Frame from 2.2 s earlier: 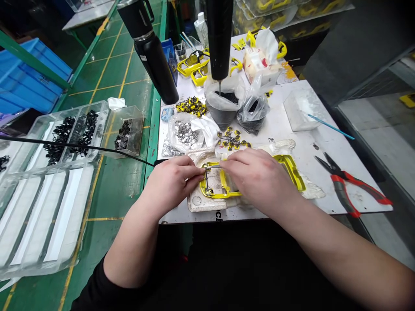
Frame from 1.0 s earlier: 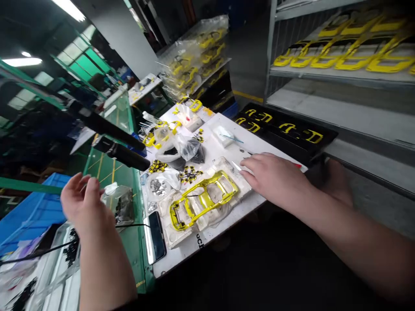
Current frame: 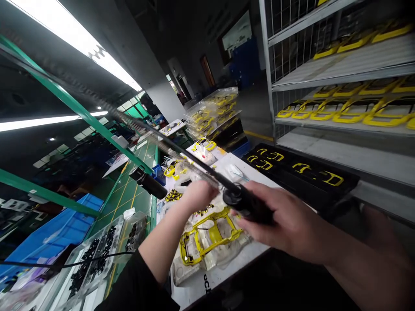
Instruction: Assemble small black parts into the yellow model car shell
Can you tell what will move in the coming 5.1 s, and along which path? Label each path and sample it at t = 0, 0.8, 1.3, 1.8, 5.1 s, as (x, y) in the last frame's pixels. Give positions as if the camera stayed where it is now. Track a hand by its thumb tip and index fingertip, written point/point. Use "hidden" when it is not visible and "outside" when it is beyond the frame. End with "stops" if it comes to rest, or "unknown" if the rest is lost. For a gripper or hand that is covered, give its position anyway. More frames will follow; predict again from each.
yellow model car shell: (213, 236) (213, 236) (213, 236) (213, 236) (207, 242)
black electric screwdriver: (250, 204) (247, 207) (250, 208) (249, 208) (209, 161)
left hand: (219, 197)/(217, 198) (202, 188)/(198, 185) (205, 187)/(201, 183) (203, 188)/(200, 185) (183, 271)/(183, 265)
right hand: (239, 221)/(235, 210) (244, 219)/(239, 205) (252, 224)/(246, 210) (251, 225)/(245, 211) (132, 216)/(151, 215)

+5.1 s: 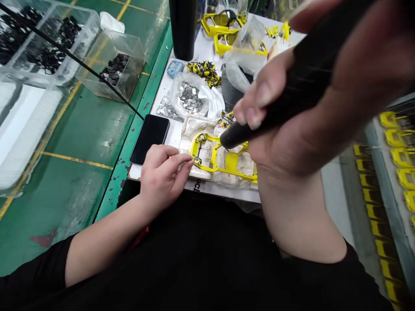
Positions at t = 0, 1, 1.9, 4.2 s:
yellow model car shell: (228, 162) (213, 154) (213, 150) (210, 158)
black electric screwdriver: (318, 69) (213, 7) (205, 17) (239, 79)
left hand: (189, 165)/(192, 161) (193, 162)/(196, 161) (193, 162)/(196, 161) (200, 168)/(192, 152)

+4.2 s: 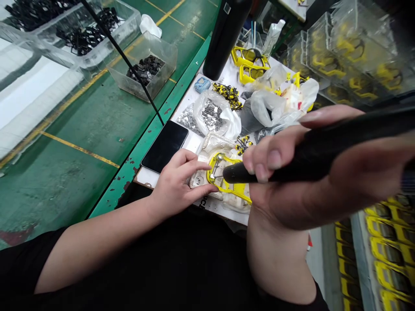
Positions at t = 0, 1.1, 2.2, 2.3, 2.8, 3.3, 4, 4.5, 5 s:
yellow model car shell: (237, 183) (234, 184) (229, 184) (229, 184) (228, 185) (228, 184) (227, 184) (253, 185) (293, 206)
black electric screwdriver: (337, 145) (322, 113) (320, 115) (322, 116) (321, 115) (321, 117) (335, 115) outside hidden
left hand: (217, 187)/(212, 169) (214, 183)/(208, 181) (210, 182)/(210, 183) (209, 182)/(211, 182) (209, 181)/(210, 181) (209, 182)/(211, 182) (209, 180)/(211, 180) (205, 177)/(210, 173) (215, 162)/(213, 161)
right hand: (364, 106)/(303, 119) (252, 107)/(254, 117) (245, 117)/(240, 135) (247, 117)/(237, 134) (268, 103)/(246, 151) (251, 116)/(243, 149) (253, 120)/(248, 142) (344, 161)/(324, 142) (329, 194)/(320, 174)

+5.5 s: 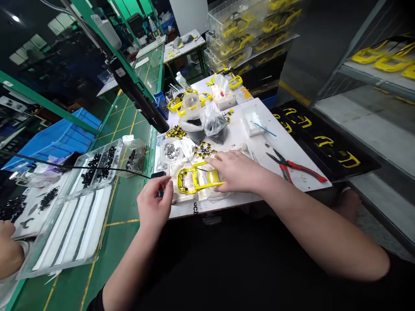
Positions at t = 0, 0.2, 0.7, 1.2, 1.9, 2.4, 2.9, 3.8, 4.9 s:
yellow model car shell: (204, 177) (198, 173) (243, 222) (239, 222) (244, 223) (246, 224) (250, 221) (246, 218) hidden
red-handled pliers: (290, 168) (290, 168) (290, 168) (290, 167) (299, 206) (268, 198) (274, 199) (259, 190) (255, 220)
left hand: (169, 183)/(170, 180) (170, 196)/(152, 179) (227, 205)/(244, 182) (213, 188)/(244, 197) (223, 189)/(235, 170) (236, 204)/(232, 172) (254, 215)/(232, 169) (254, 203)/(238, 176) unknown
right hand: (216, 188)/(206, 160) (213, 195)/(209, 152) (298, 177)/(284, 174) (283, 173)/(294, 160) (302, 214)/(293, 195) (269, 208)/(261, 186) (270, 207)/(261, 188) (263, 199)/(259, 186) (252, 228)/(245, 207)

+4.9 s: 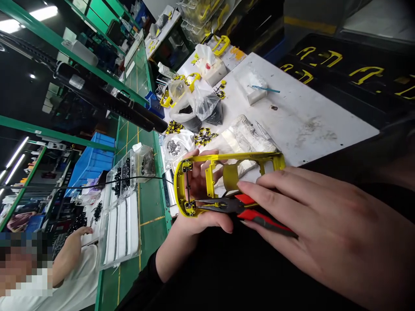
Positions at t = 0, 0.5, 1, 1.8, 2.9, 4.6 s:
yellow model car shell: hidden hidden hidden (193, 157) (218, 162) (218, 164)
red-handled pliers: (243, 208) (243, 210) (245, 215) (313, 123) (295, 122) (295, 122)
right hand: (255, 213)/(243, 191) (258, 215)/(242, 190) (269, 211)/(246, 197) (314, 137)/(311, 118) (229, 157)/(220, 143) (248, 232)/(218, 165)

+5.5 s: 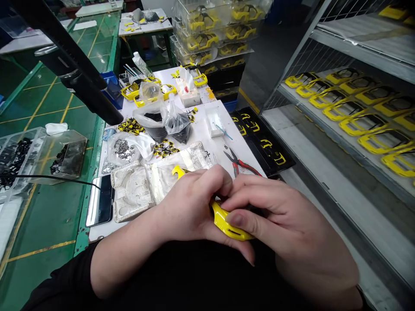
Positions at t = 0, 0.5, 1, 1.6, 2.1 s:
yellow model car shell: (224, 214) (226, 216) (209, 207) (170, 189) (168, 183)
left hand: (266, 273)/(219, 200) (264, 268)/(221, 198) (226, 260)/(204, 192) (181, 232)/(173, 178) (175, 223)/(173, 166)
right hand: (222, 215)/(221, 222) (224, 211)/(222, 226) (235, 224)/(216, 184) (190, 204)/(185, 176) (188, 196)/(184, 171)

